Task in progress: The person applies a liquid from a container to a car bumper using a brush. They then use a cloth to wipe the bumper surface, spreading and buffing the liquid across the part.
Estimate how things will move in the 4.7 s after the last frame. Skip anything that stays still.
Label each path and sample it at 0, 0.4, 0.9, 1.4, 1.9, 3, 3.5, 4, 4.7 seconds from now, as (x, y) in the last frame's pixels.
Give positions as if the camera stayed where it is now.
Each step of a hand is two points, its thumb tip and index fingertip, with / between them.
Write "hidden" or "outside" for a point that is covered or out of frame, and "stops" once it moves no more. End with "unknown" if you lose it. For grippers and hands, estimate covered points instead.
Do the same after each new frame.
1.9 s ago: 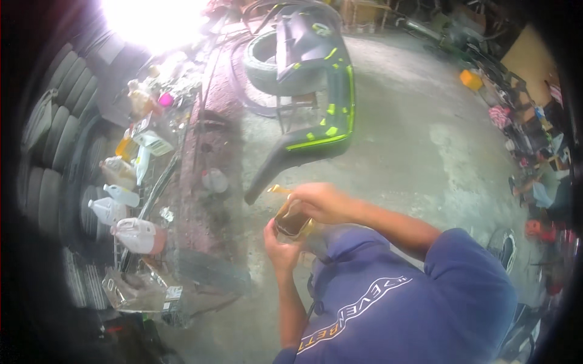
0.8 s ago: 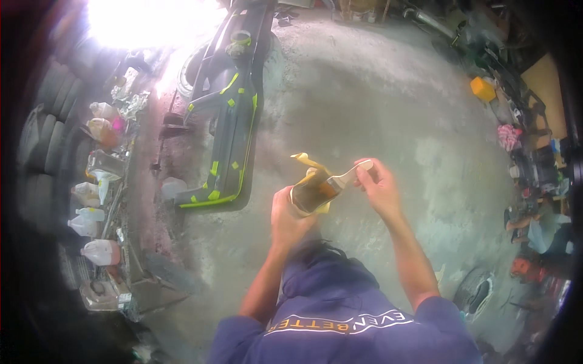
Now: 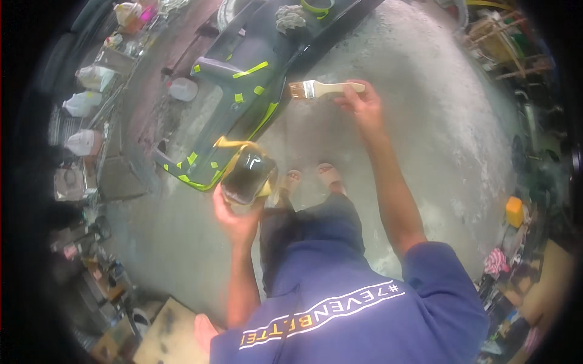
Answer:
cut-open yellow container: (247, 176) (229, 211) (209, 226) (195, 249) (207, 246) (245, 213) (235, 202) (215, 226) (216, 241)
wooden-handled paintbrush: (323, 88) (355, 62) (280, 141) (294, 126) (247, 168) (255, 215) (251, 182) (259, 170) (250, 175)
left hand: (264, 196)/(230, 176) (246, 232)/(212, 220) (219, 248)/(193, 233) (211, 265)/(187, 255) (219, 260)/(198, 251) (254, 226)/(231, 216) (249, 211)/(228, 210) (228, 232)/(208, 233) (228, 248)/(209, 247)
right hand: (346, 88)/(344, 85) (367, 79)/(370, 70) (291, 167)/(285, 157) (305, 139)/(304, 131) (257, 191)/(254, 181) (269, 217)/(263, 213) (268, 183)/(262, 178) (267, 187)/(265, 179) (264, 180)/(262, 175)

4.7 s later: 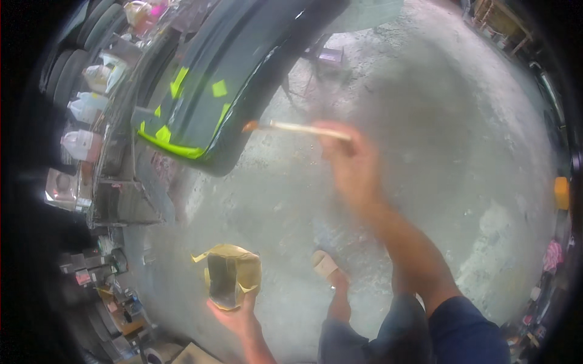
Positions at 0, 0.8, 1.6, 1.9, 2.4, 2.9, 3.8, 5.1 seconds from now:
cut-open yellow container: (231, 276) (255, 278) (245, 297) (280, 273) (277, 262) (260, 264) (281, 246) (429, 139)
wooden-handled paintbrush: (293, 128) (390, 11) (262, 160) (360, 23) outside (361, 32) (355, 68) outside
left hand: (252, 288)/(220, 285) (278, 293)/(243, 289) (271, 311)/(232, 303) (312, 293)/(261, 284) (328, 287)/(254, 279) (313, 295)/(232, 282) (325, 271)/(257, 263) (487, 146)/(404, 190)
right hand: (322, 139)/(318, 127) (408, 40)/(406, 25) (289, 172)/(282, 155) (382, 30)/(375, 21) (398, 20)/(397, 7) (384, 46)/(376, 35) (375, 89)/(373, 67) outside

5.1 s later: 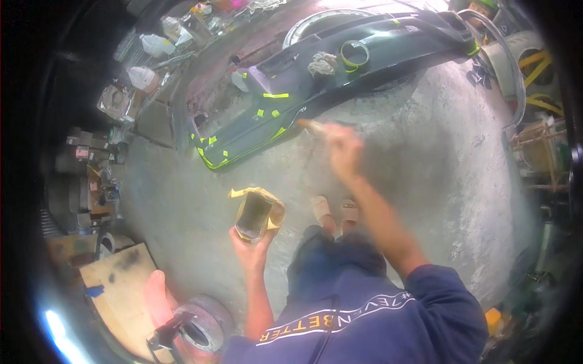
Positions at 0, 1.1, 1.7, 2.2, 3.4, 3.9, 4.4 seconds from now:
cut-open yellow container: (257, 214) (254, 196) (254, 196) (256, 190) (333, 140) (278, 163) (246, 191)
wooden-handled paintbrush: (315, 128) (329, 124) (329, 117) (335, 117) (379, 93) (418, 81) (313, 128)
left hand: (273, 228)/(245, 220) (266, 211)/(243, 201) (265, 212)/(242, 200) (266, 208)/(243, 194) (345, 158)/(314, 148) (294, 177)/(263, 172) (259, 203)/(232, 197)
right hand: (332, 138)/(328, 129) (350, 119)/(347, 113) (351, 115)/(349, 107) (339, 137)/(335, 126) (398, 89)/(392, 86) (421, 95)/(422, 85) (318, 146)/(313, 134)

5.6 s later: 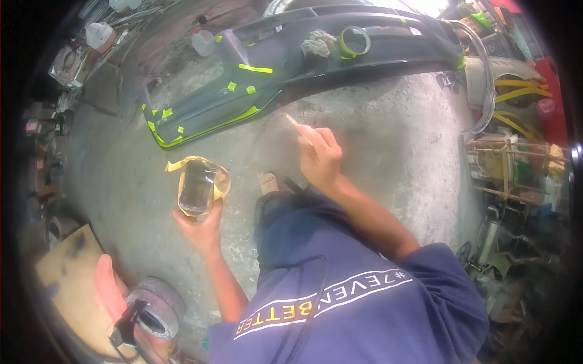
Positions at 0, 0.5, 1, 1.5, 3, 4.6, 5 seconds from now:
cut-open yellow container: (200, 187) (194, 188) (205, 181) (220, 173) (350, 112) (196, 196) (204, 190)
wooden-handled paintbrush: (293, 123) (364, 87) (401, 84) (319, 106) (399, 86) (391, 83) (375, 84)
left hand: (218, 201)/(188, 198) (211, 202)/(182, 199) (221, 196)/(189, 190) (234, 190)/(203, 182) (363, 134)/(331, 117) (209, 211)/(181, 209) (218, 204)/(187, 200)
right hand: (304, 136)/(300, 126) (375, 96)/(375, 88) (414, 92)/(414, 86) (323, 126)/(322, 112) (419, 84)/(411, 79) (396, 90)/(395, 84) (399, 88)/(397, 82)

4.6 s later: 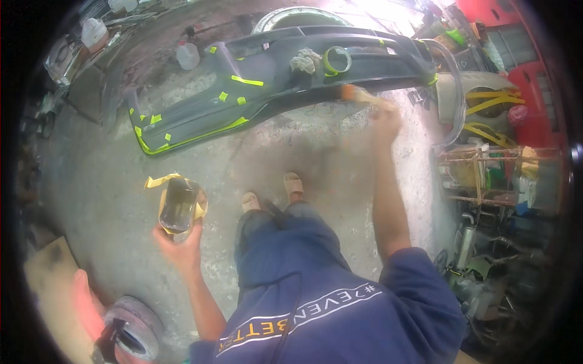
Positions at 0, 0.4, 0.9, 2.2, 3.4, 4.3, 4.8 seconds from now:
cut-open yellow container: (181, 204) (190, 198) (217, 181) (240, 196) (300, 158) (386, 116) (364, 114)
wooden-handled paintbrush: (367, 98) (352, 99) (432, 93) (375, 90) (399, 87) (418, 95) (409, 90)
left hand: (194, 220)/(166, 217) (204, 213)/(172, 208) (233, 195)/(201, 192) (261, 208)/(229, 211) (315, 174)/(287, 168) (395, 131)/(379, 118) (376, 129)/(358, 120)
right hand: (372, 104)/(370, 99) (375, 103)/(372, 97) (435, 98)/(435, 93) (365, 107)/(368, 92) (412, 91)/(410, 87) (426, 97)/(421, 93) (418, 95)/(415, 91)

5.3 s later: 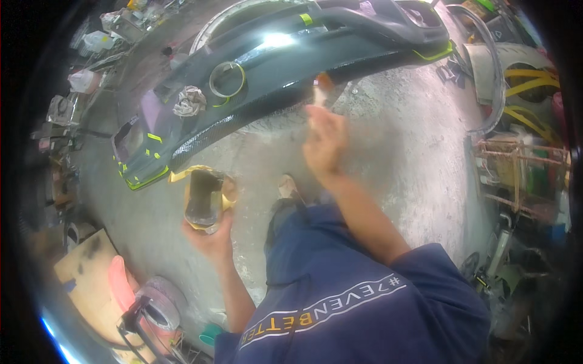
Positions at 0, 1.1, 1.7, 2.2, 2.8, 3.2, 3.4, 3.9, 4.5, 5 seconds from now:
cut-open yellow container: (208, 197) (206, 195) (212, 186) (218, 182) (208, 195) (195, 205) (195, 201) (175, 211) (174, 224) (179, 224)
wooden-handled paintbrush: (320, 96) (347, 84) (419, 67) (364, 87) (319, 94) (265, 117) (387, 82) (235, 152) (251, 136) (267, 120)
left hand: (226, 210)/(193, 207) (221, 207)/(192, 206) (229, 204)/(199, 200) (237, 195)/(204, 193) (228, 208)/(196, 209) (210, 217)/(184, 217) (210, 215)/(184, 213) (193, 222)/(169, 224) (190, 233)/(171, 236) (193, 233)/(173, 235)
right hand: (314, 123)/(309, 108) (342, 108)/(337, 96) (431, 73)/(429, 67) (363, 108)/(364, 97) (312, 124)/(305, 109) (285, 124)/(281, 117) (393, 87)/(393, 81) (251, 161)/(245, 154) (261, 144)/(262, 135) (272, 126)/(275, 116)

